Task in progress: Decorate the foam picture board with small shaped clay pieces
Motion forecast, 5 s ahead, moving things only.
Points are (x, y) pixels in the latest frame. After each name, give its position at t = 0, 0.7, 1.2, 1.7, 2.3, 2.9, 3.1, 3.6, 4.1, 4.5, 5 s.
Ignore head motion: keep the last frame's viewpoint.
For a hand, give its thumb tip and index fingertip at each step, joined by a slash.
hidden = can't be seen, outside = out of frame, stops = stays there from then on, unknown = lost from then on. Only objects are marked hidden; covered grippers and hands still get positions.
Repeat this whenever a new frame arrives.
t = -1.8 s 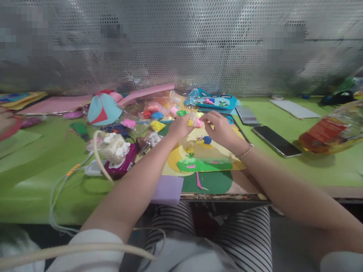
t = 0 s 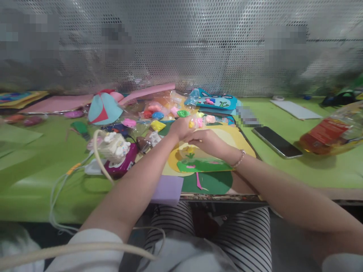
left hand: (194, 129)/(192, 125) (196, 130)/(193, 127) (198, 128)/(197, 125) (198, 131)/(198, 128) (197, 128)/(196, 124) (196, 127)/(195, 124) (196, 127)/(194, 124) (195, 128)/(194, 123) (195, 128)/(194, 123) (195, 129)/(194, 125) (201, 130)/(200, 126)
right hand: (190, 141)/(185, 144) (191, 139)/(184, 143) (201, 124)/(198, 126) (201, 128)/(202, 133) (203, 121)/(203, 122) (199, 126)/(199, 121) (199, 125)/(199, 121) (199, 125)/(201, 121) (198, 124)/(201, 122) (195, 129)/(193, 124) (201, 120)/(202, 118)

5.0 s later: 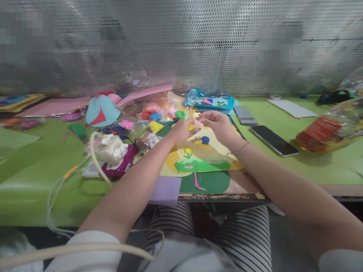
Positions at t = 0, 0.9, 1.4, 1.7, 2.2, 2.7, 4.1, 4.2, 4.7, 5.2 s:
right hand: (198, 120)/(199, 118) (199, 118)/(203, 117) (198, 121)/(202, 119) (198, 121)/(198, 117) (197, 122)/(197, 119) (195, 123)/(195, 120) (187, 150)/(183, 150) (186, 152)/(183, 152) (185, 153)/(179, 156) (185, 154)/(180, 160)

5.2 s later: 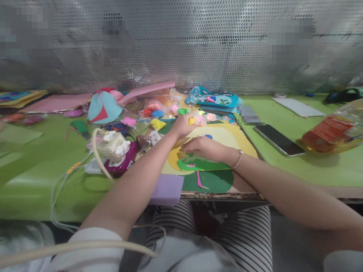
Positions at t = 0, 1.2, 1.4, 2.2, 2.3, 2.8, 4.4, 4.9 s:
left hand: (200, 125)/(198, 120) (199, 124)/(197, 121) (199, 124)/(197, 121) (199, 125)/(198, 122) (199, 126)/(197, 123) (198, 130)/(195, 128) (193, 131)/(192, 130) (194, 131)/(194, 130)
right hand: (188, 152)/(182, 158) (195, 154)/(193, 156) (194, 154)/(185, 154) (194, 152)/(185, 154) (194, 153)/(186, 155) (193, 147)/(184, 148) (194, 147)/(187, 148) (193, 148)/(187, 150)

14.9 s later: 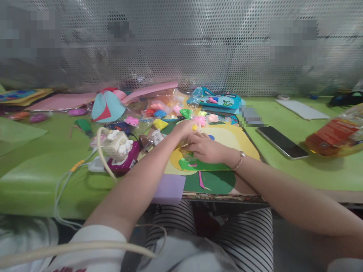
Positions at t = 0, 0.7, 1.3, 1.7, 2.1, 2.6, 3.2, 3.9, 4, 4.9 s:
small clear bag of yellow clay: (195, 127) (195, 127) (195, 127) (195, 126) (197, 126) (191, 117) (193, 122) (195, 124) (194, 124) (194, 127)
pink plastic sculpting tool: (201, 181) (201, 181) (201, 181) (201, 181) (201, 181) (201, 181) (201, 181) hidden hidden (188, 144)
left hand: (198, 134)/(195, 133) (198, 133)/(195, 131) (198, 133)/(195, 132) (198, 132)/(197, 130) (204, 131)/(202, 130) (195, 122)/(192, 121) (196, 128)/(195, 125) (198, 128)/(197, 125) (198, 128)/(198, 125) (197, 137)/(196, 133)
right hand: (192, 152)/(182, 153) (188, 156)/(183, 158) (184, 155)/(185, 158) (200, 128)/(196, 131) (205, 127)/(206, 131) (199, 134)/(192, 135) (195, 152)/(184, 156) (205, 180)/(210, 183) (211, 182)/(214, 185) (198, 141)/(195, 139)

